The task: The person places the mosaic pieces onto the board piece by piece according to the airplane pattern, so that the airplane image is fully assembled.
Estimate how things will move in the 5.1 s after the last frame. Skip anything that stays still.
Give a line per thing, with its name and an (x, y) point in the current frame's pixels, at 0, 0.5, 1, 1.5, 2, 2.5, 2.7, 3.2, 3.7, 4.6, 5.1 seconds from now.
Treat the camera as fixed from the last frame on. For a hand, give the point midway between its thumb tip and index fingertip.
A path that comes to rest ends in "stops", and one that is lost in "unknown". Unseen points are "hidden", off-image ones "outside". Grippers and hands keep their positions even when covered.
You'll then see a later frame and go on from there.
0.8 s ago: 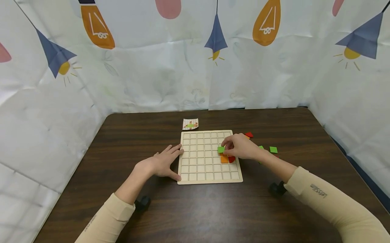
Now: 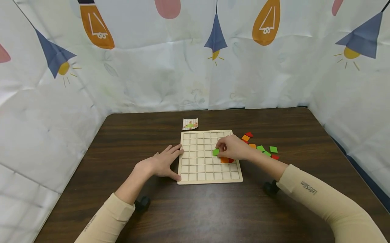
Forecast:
green square tile: (247, 153) (247, 153) (247, 153) (247, 153) (247, 153) (246, 153) (244, 153) (243, 152) (242, 152) (240, 150) (235, 147)
right hand: (212, 154) (211, 154) (221, 152) (232, 149) (241, 151) (243, 153) (240, 153) (239, 153) (239, 155) (238, 151) (231, 150)

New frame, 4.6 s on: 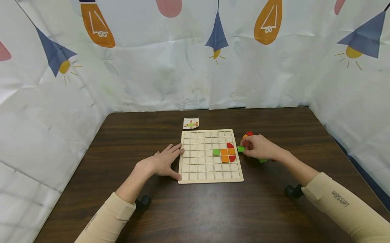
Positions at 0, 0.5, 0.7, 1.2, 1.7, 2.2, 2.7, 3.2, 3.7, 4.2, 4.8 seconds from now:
green square tile: (241, 149) (235, 147) (233, 148) (227, 152) (222, 155) (219, 158) stops
right hand: (238, 151) (232, 149) (230, 150) (223, 154) (219, 157) (215, 160) (213, 162) (217, 159) (232, 151) (245, 147) (252, 146)

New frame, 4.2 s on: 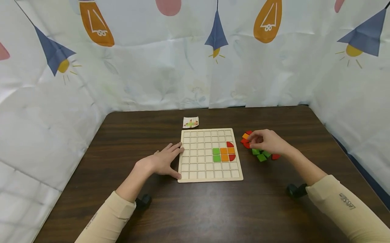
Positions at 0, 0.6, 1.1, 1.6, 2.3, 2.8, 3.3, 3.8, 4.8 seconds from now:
green square tile: (261, 147) (261, 147) (260, 147) (260, 145) (259, 144) (258, 142) (251, 140) (234, 145) (212, 149)
right hand: (245, 146) (251, 145) (255, 146) (255, 143) (256, 146) (255, 145) (248, 142) (231, 147) (208, 151)

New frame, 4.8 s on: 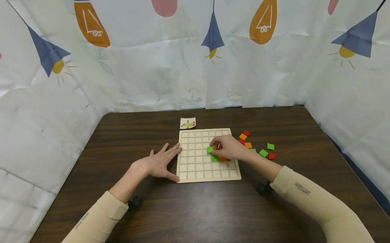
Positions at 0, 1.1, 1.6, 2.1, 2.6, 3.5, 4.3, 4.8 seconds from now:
right hand: (206, 152) (202, 153) (203, 152) (225, 148) (245, 149) (252, 148) stops

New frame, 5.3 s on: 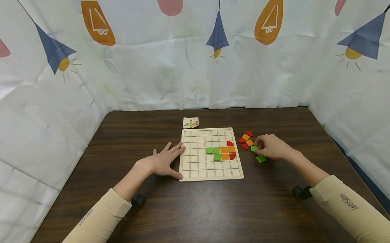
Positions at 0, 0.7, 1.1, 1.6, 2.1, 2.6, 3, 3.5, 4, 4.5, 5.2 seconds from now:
green square tile: (254, 148) (244, 147) (236, 148) (228, 150) (220, 152) (214, 154) (210, 154) stops
right hand: (252, 151) (242, 149) (234, 150) (225, 152) (217, 153) (210, 156) (206, 157) (206, 159) (205, 160) (217, 156) (237, 151)

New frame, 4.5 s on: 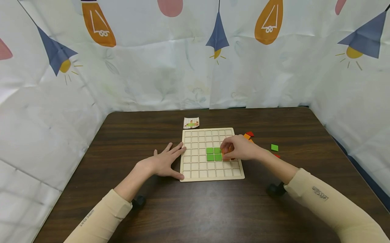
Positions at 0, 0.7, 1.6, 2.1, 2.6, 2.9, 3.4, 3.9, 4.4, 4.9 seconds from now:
green square tile: (266, 153) (266, 153) (266, 153) (264, 152) (263, 151) (262, 150) (255, 144) (243, 143) (233, 144) (223, 147)
right hand: (217, 156) (238, 151) (260, 153) (261, 153) (260, 154) (260, 153) (252, 147) (241, 145) (230, 147) (219, 149)

